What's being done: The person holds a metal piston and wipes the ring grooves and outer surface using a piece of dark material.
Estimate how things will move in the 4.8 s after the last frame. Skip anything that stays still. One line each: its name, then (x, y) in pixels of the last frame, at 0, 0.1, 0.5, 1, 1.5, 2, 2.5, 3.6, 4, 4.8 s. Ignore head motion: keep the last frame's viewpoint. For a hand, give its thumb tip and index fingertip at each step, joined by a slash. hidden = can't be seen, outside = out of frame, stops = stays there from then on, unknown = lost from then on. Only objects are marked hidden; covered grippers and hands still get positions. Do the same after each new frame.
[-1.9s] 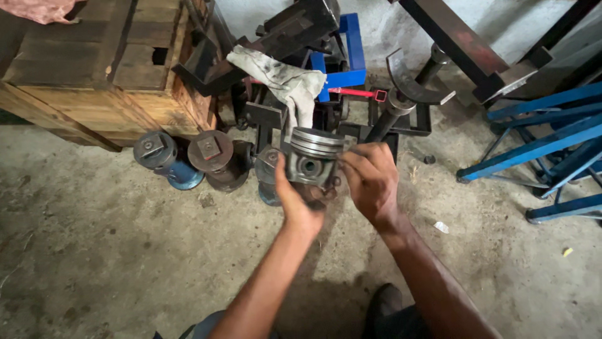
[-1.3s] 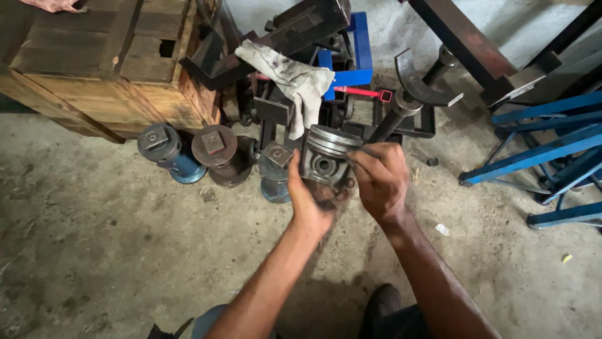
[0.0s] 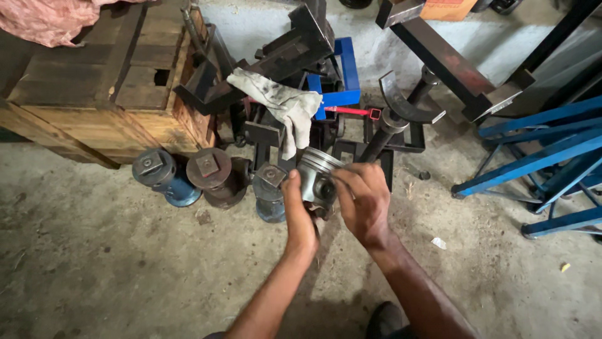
metal piston: (318, 177) (313, 176) (317, 174) (313, 177) (320, 176) (338, 182) (322, 182) (314, 182) stops
small piece of dark material: (337, 178) (337, 178) (342, 174) (348, 169) (353, 164) (360, 163) (367, 161) (339, 180) (338, 175) (333, 178)
left hand: (288, 175)/(302, 174) (279, 174)/(308, 171) (287, 173)/(309, 170) (278, 172)/(320, 172) (285, 163)/(324, 162) (312, 169)/(320, 173) (293, 162)/(319, 163) (300, 168)/(304, 163) (299, 164)/(301, 156) (297, 167)/(299, 161)
right hand: (338, 181)/(336, 172) (342, 180)/(340, 171) (338, 180)/(336, 170) (349, 173)/(347, 165) (358, 161)/(353, 158) (370, 162)/(365, 163) (363, 161)/(361, 160) (343, 180)/(340, 173) (342, 176)/(340, 169) (338, 181)/(336, 173)

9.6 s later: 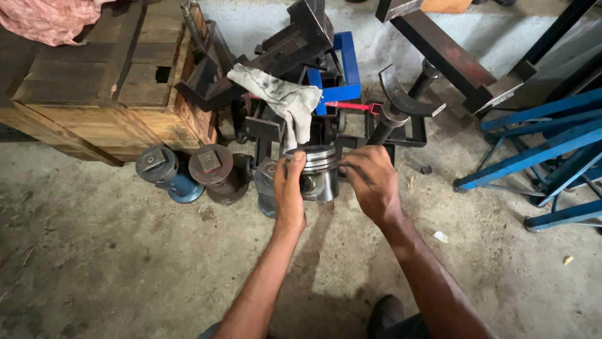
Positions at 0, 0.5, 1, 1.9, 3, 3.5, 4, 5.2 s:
small piece of dark material: (340, 167) (334, 172) (336, 174) (361, 156) (340, 175) (343, 175) (346, 174) (354, 173)
left hand: (295, 157)/(304, 157) (296, 158)/(303, 157) (296, 159)/(307, 156) (266, 158)/(301, 148) (277, 159)/(311, 152) (282, 158)/(313, 155) (288, 162)/(314, 157) (291, 157)/(313, 157)
right hand: (346, 169)/(346, 163) (343, 175)/(340, 167) (340, 177)/(339, 168) (368, 159)/(366, 146) (351, 175)/(350, 168) (353, 176)/(350, 172) (351, 179)/(352, 172) (353, 174)/(353, 170)

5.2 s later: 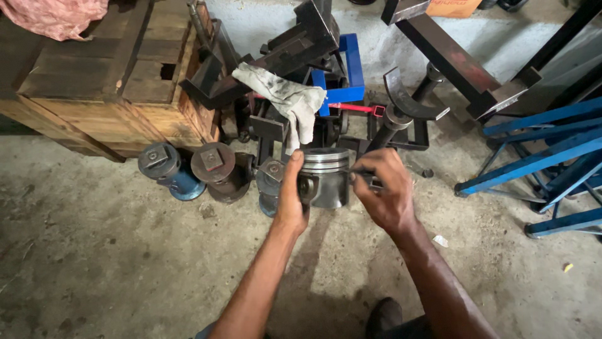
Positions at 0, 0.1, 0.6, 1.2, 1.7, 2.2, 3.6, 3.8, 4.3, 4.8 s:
metal piston: (325, 178) (327, 181) (325, 181) (323, 182) (312, 176) (320, 182) (323, 183) (322, 180) (317, 178) (322, 180)
small piece of dark material: (357, 172) (351, 176) (358, 172) (348, 177) (377, 157) (358, 174) (348, 181) (358, 177) (349, 175) (356, 172)
left hand: (295, 156)/(317, 156) (301, 156)/(321, 156) (291, 159)/(320, 158) (288, 157)/(319, 155) (271, 154)/(306, 148) (288, 152)/(317, 149) (297, 160)/(314, 154) (291, 157)/(311, 152) (285, 156)/(304, 148) (291, 160)/(311, 156)
right hand: (356, 174)/(357, 170) (352, 176)/(352, 172) (356, 174)/(357, 171) (353, 177)/(355, 173) (378, 161)/(376, 157) (358, 173)/(359, 168) (346, 182)/(345, 178) (357, 178)/(355, 171) (354, 176)/(352, 170) (355, 172)/(355, 167)

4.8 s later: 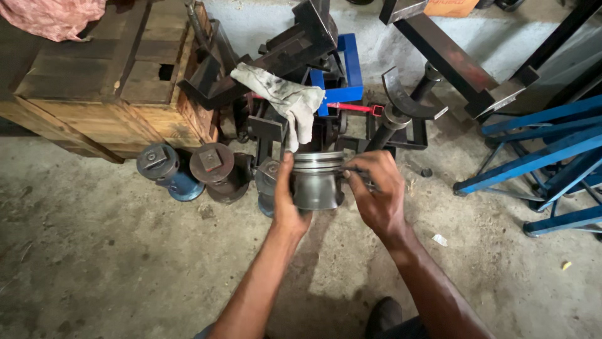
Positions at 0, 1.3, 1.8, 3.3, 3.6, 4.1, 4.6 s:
metal piston: (318, 180) (302, 188) (310, 187) (316, 183) (320, 185) (321, 185) (331, 184)
small piece of dark material: (352, 171) (346, 177) (346, 177) (352, 171) (356, 171) (354, 174) (365, 169)
left hand: (286, 160)/(306, 156) (265, 160)/(313, 154) (276, 161)/(312, 155) (282, 157)/(320, 156) (287, 158)/(321, 161) (291, 157)/(315, 159) (310, 174)/(336, 172)
right hand: (351, 171)/(350, 166) (354, 178)/(354, 174) (346, 182)/(347, 174) (355, 171)/(354, 166) (354, 172)/(355, 168) (354, 176)/(355, 172) (361, 170)/(363, 169)

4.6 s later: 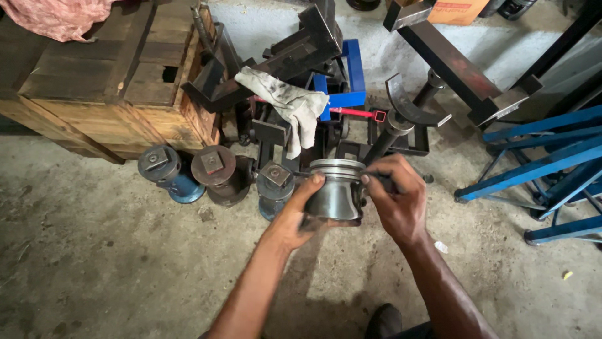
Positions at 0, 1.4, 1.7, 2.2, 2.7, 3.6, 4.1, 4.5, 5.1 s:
small piece of dark material: (371, 175) (350, 182) (345, 187) (343, 185) (348, 183) (347, 185) (346, 186) (355, 183) (341, 188)
left hand: (316, 178)/(340, 177) (355, 204)/(306, 160) (352, 206)/(307, 153) (351, 203)/(312, 150) (348, 203)/(302, 152) (352, 200)/(310, 148) (351, 207)/(311, 153) (354, 198)/(307, 149) (343, 205)/(311, 150)
right hand: (367, 176)/(368, 175) (350, 184)/(351, 180) (343, 186)/(344, 184) (342, 186)/(345, 184) (347, 185)/(347, 181) (347, 188)/(347, 181) (343, 187)/(343, 180) (354, 183)/(355, 177) (339, 188)/(342, 184)

